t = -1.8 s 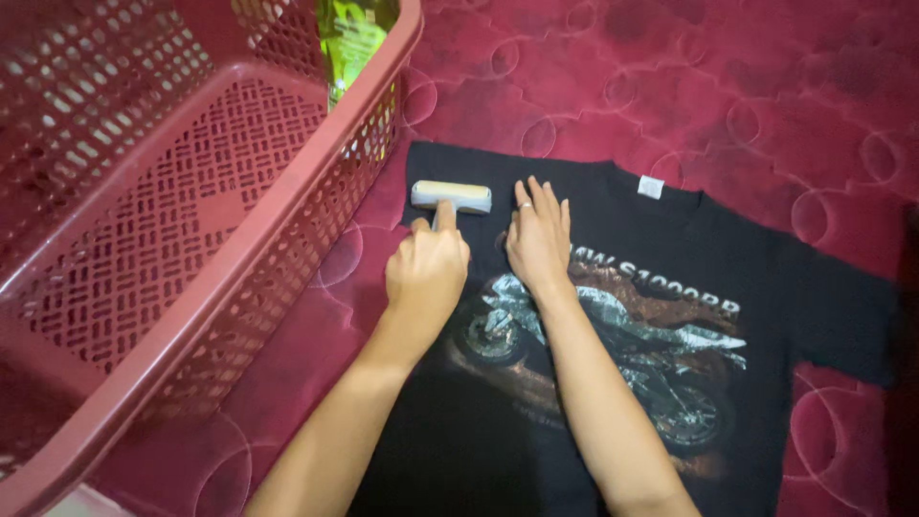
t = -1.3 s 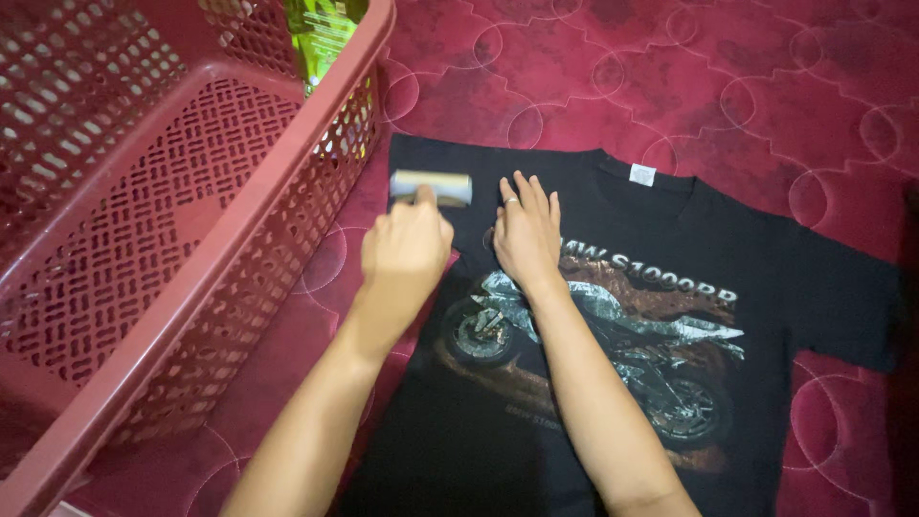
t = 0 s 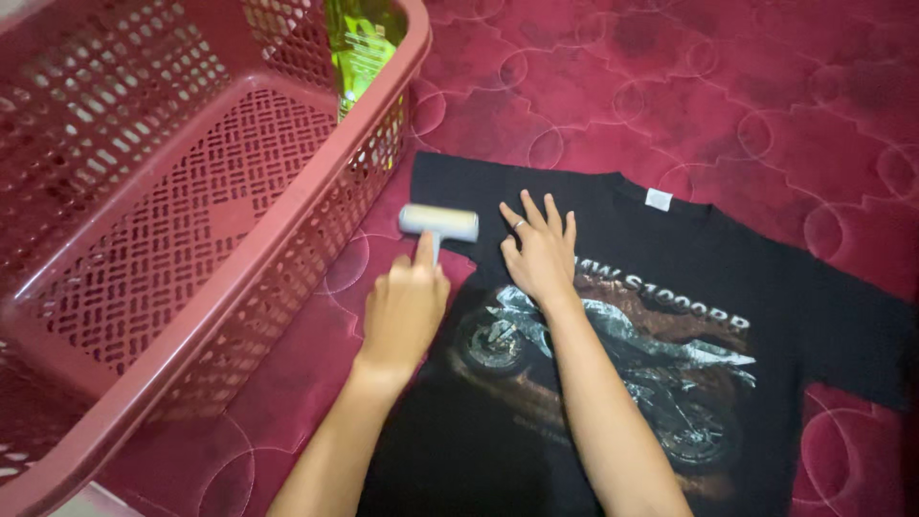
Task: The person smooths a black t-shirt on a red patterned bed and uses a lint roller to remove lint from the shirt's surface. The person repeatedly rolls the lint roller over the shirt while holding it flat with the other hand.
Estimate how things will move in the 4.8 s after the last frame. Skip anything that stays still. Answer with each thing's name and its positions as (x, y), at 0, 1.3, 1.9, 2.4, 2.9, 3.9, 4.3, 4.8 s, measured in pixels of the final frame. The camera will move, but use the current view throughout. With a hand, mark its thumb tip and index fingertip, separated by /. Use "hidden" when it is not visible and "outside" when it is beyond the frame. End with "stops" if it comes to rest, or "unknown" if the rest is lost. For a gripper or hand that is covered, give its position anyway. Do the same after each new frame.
white lint roller: (438, 224) (486, 179) (470, 223) (468, 221) (468, 185) (436, 146) (432, 230) (482, 171)
left hand: (441, 269)/(429, 227) (488, 214)/(475, 194) (468, 264)/(456, 232) (467, 261)/(454, 234) (468, 235)/(455, 193) (436, 175)/(423, 149) (446, 253)/(431, 242) (480, 199)/(468, 178)
right hand: (508, 237)/(502, 202) (528, 225)/(532, 196) (532, 220)/(530, 195) (529, 222)/(529, 198) (525, 217)/(526, 193) (508, 225)/(511, 196) (522, 215)/(519, 191) (549, 207)/(549, 184)

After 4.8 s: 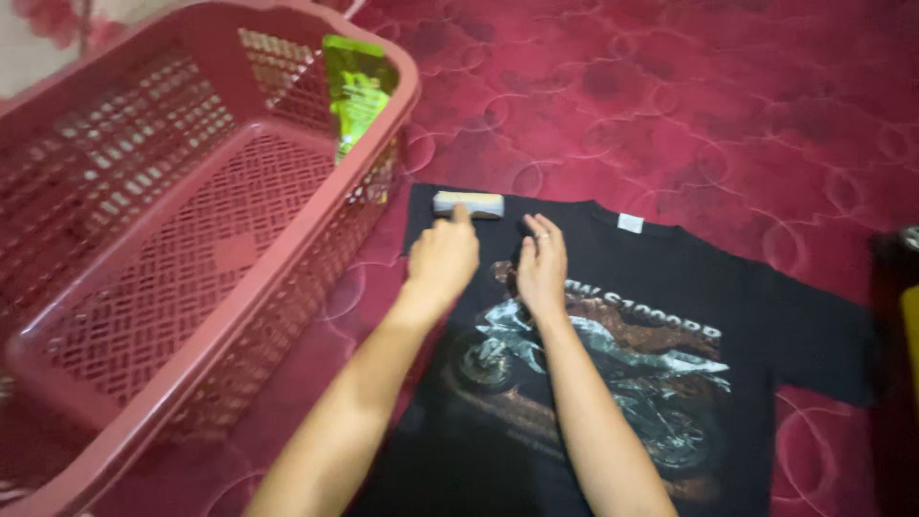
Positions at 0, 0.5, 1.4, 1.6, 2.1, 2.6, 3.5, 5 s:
white lint roller: (468, 205) (475, 183) (464, 239) (471, 184) (425, 243) (430, 209) (478, 189) (477, 197)
left hand: (467, 230)/(455, 212) (477, 223)/(465, 191) (469, 280)/(455, 250) (476, 221)/(461, 189) (438, 281)/(420, 248) (443, 235)/(428, 222) (476, 230)/(462, 198) (478, 233)/(464, 207)
right hand: (530, 237)/(529, 217) (523, 242)/(524, 219) (505, 257)/(505, 230) (506, 256)/(507, 228) (490, 257)/(493, 229) (488, 262)/(490, 233) (518, 244)/(524, 225) (516, 250)/(520, 228)

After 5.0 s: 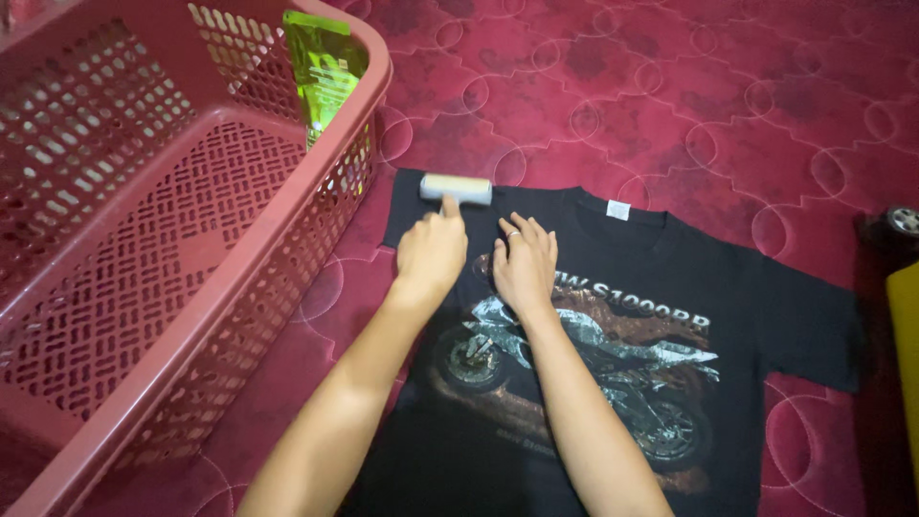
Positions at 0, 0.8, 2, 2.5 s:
white lint roller: (455, 191) (429, 184) (451, 253) (462, 215)
left hand: (458, 228)/(442, 202) (425, 224)/(413, 194) (449, 289)/(436, 266) (458, 244)/(444, 225)
right hand: (498, 244)/(501, 221) (480, 249)/(485, 218) (498, 242)/(501, 221) (499, 247)/(504, 223)

